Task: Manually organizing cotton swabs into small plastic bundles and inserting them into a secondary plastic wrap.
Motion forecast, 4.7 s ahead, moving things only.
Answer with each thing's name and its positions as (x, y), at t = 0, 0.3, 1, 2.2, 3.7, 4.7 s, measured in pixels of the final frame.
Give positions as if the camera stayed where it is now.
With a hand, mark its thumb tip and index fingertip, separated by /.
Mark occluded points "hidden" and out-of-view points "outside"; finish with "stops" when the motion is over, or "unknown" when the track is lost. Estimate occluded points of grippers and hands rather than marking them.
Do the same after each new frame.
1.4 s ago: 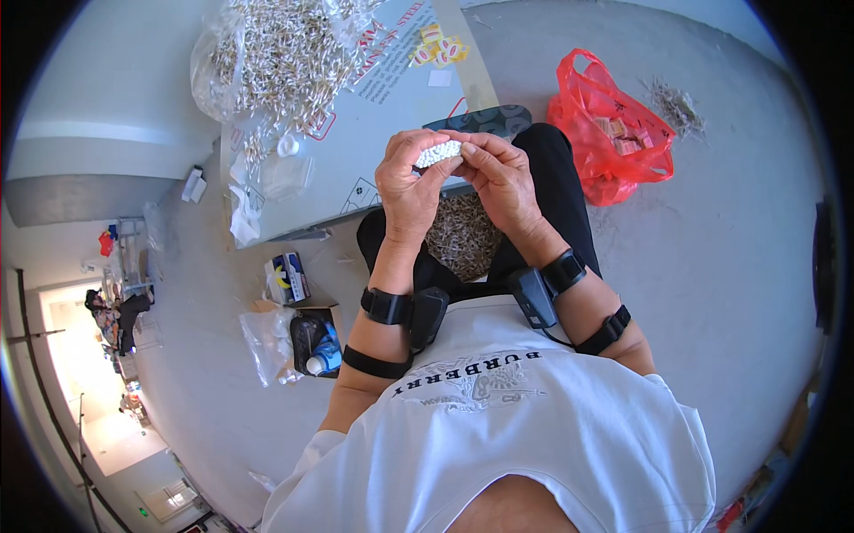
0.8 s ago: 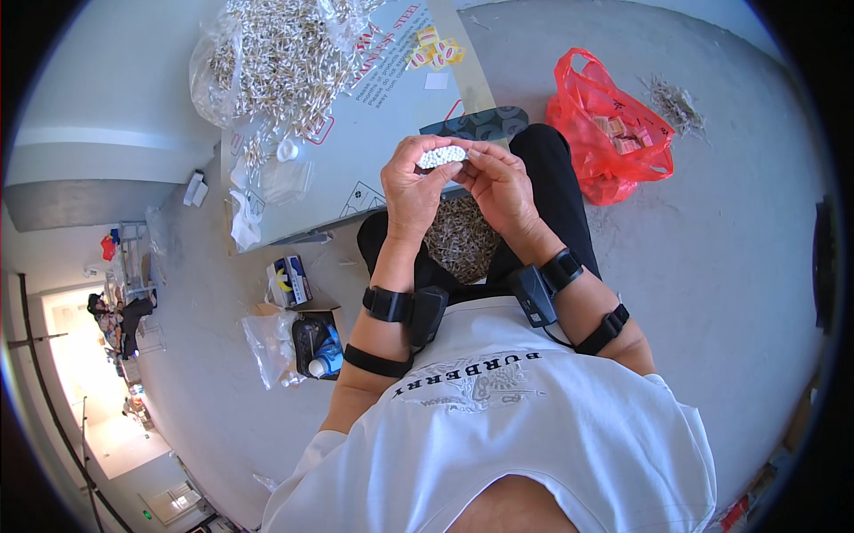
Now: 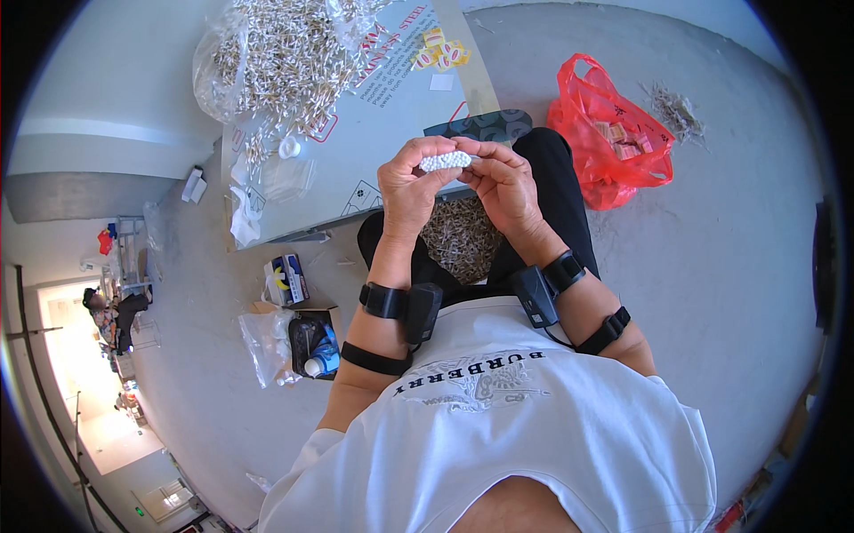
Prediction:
bundle of cotton swabs in a small clear plastic bag: (446, 161) (445, 163) (452, 166) (455, 158) (463, 168) (463, 171)
left hand: (458, 168)/(452, 149) (459, 169)/(452, 151) (461, 175)/(459, 157) (455, 169)/(453, 146) (469, 180)/(463, 154) (478, 179)/(473, 154)
right hand: (476, 159)/(462, 142) (473, 164)/(464, 144) (468, 175)/(466, 146) (468, 169)/(465, 149) (468, 176)/(464, 152) (479, 180)/(466, 148)

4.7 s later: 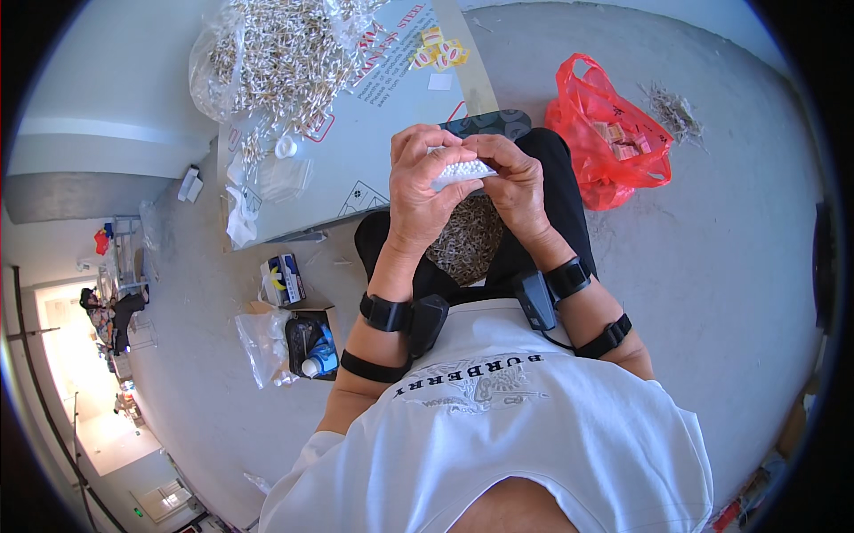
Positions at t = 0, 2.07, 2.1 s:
left hand: (478, 180)/(473, 155) (484, 201)/(481, 200) (495, 209)/(489, 204)
right hand: (478, 181)/(466, 148) (518, 130)/(514, 130) (512, 124)/(508, 125)

